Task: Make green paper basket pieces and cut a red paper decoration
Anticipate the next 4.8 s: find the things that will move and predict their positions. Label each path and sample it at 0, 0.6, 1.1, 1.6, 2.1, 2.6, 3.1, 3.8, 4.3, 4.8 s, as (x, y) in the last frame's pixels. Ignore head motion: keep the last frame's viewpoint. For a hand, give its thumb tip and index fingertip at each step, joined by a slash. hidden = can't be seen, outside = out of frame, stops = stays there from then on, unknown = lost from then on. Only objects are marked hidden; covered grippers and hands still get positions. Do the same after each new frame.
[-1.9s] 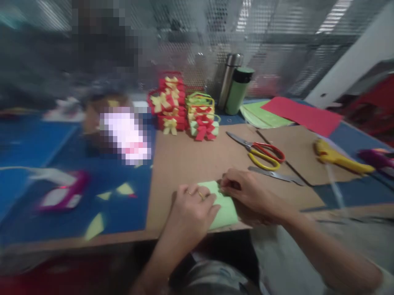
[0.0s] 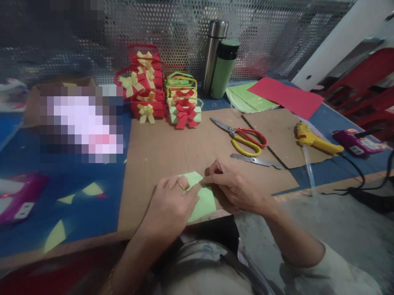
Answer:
left hand: (195, 194)/(200, 187) (195, 193)/(200, 179) (196, 192)/(201, 182) (197, 198)/(196, 187) (196, 197)/(196, 190) (195, 197)/(196, 186) (194, 195)/(195, 186) (191, 193)/(196, 182) (190, 198)/(196, 185) (193, 200)/(198, 187)
right hand: (213, 179)/(199, 187) (226, 174)/(216, 180) (223, 177)/(207, 177) (215, 179)/(203, 179) (208, 180)/(202, 184) (202, 180)/(204, 184) (201, 176)/(202, 178) (213, 188)/(203, 184) (211, 191)/(201, 191) (220, 184)/(205, 183)

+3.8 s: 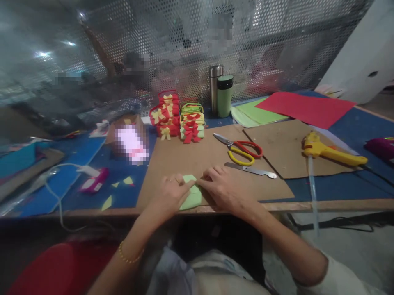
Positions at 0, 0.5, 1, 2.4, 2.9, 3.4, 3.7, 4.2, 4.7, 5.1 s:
light green paper basket piece: (191, 193) (189, 194) (192, 196) (182, 151) (177, 159) (179, 157) (185, 165) (183, 170) stops
left hand: (186, 189)/(193, 182) (186, 194)/(192, 185) (188, 195)/(194, 187) (169, 148)/(172, 150) (165, 152)/(169, 151) (167, 150)/(173, 153) (171, 159)/(178, 163) (175, 165)/(178, 171) (174, 167)/(176, 170) (175, 164)/(182, 161)
right hand: (205, 189)/(197, 185) (204, 191)/(194, 189) (209, 184)/(196, 182) (200, 137)/(196, 140) (187, 150)/(184, 155) (190, 146)/(190, 154) (190, 149)/(193, 156) (184, 154)/(184, 161) (177, 154)/(178, 160) (178, 157)/(182, 162)

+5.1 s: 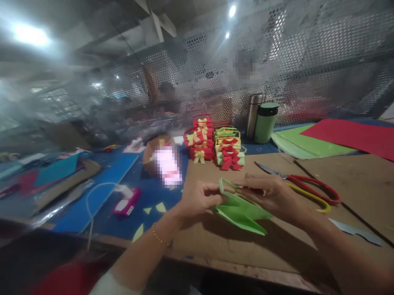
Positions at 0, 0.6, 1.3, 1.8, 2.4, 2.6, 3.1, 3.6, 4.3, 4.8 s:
light green paper basket piece: (241, 211) (236, 207) (221, 180) (227, 181) (224, 180) (227, 177) (225, 179) (212, 166) (218, 170) (222, 176)
left hand: (233, 201)/(236, 195) (231, 201)/(232, 180) (212, 171)/(209, 161) (219, 176)/(211, 160) (216, 176)/(204, 160) (218, 173)/(217, 171) (224, 183)/(222, 177) (212, 170)/(211, 165) (217, 174)/(214, 172) (219, 180)/(216, 176)
right hand: (236, 191)/(233, 196) (236, 188)/(233, 191) (236, 185)/(232, 155) (236, 179)/(233, 159) (228, 182)/(227, 179) (231, 178)/(231, 173) (230, 181)/(230, 176) (242, 167)/(243, 170) (229, 182)/(237, 188) (227, 190)/(230, 186)

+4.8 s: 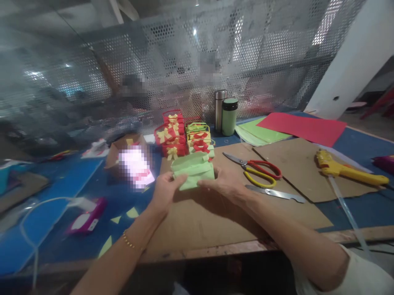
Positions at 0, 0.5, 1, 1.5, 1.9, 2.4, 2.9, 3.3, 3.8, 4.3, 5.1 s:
light green paper basket piece: (193, 171) (192, 169) (196, 178) (201, 175) (196, 173) (194, 171) (185, 169) stops
left hand: (189, 176)/(188, 172) (187, 173)/(186, 172) (192, 181)/(192, 178) (193, 182)/(194, 166) (204, 190)/(201, 180) (199, 183)/(198, 190) (192, 175)/(191, 182) (194, 175)/(192, 187) (195, 176)/(193, 184) (191, 174)/(190, 180) (191, 175)/(183, 173)
right hand: (197, 184)/(201, 180) (207, 160)/(204, 172) (207, 172)/(203, 162) (205, 170)/(204, 172) (204, 169)/(199, 170) (203, 173)/(195, 159) (196, 182)/(190, 172) (196, 179)/(192, 175) stops

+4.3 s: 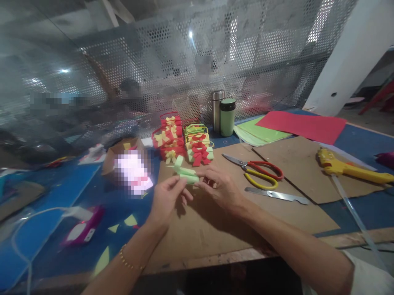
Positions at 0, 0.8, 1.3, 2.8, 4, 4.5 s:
left hand: (189, 179)/(189, 185) (189, 180)/(182, 177) (189, 179)/(182, 177) (189, 183)/(184, 175) (181, 182)/(175, 171) (181, 182)/(183, 178)

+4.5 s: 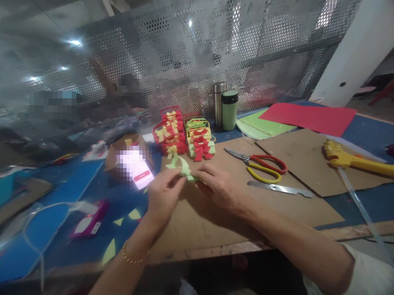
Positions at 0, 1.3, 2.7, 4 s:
light green paper basket piece: (184, 170) (182, 176) (189, 186) (194, 193)
left hand: (182, 177)/(184, 173) (176, 174)/(177, 175) (185, 180)/(187, 187) (189, 186)/(189, 198)
right hand: (199, 181)/(188, 178) (202, 179)/(187, 173) (198, 180)/(195, 184) (203, 187)/(200, 194)

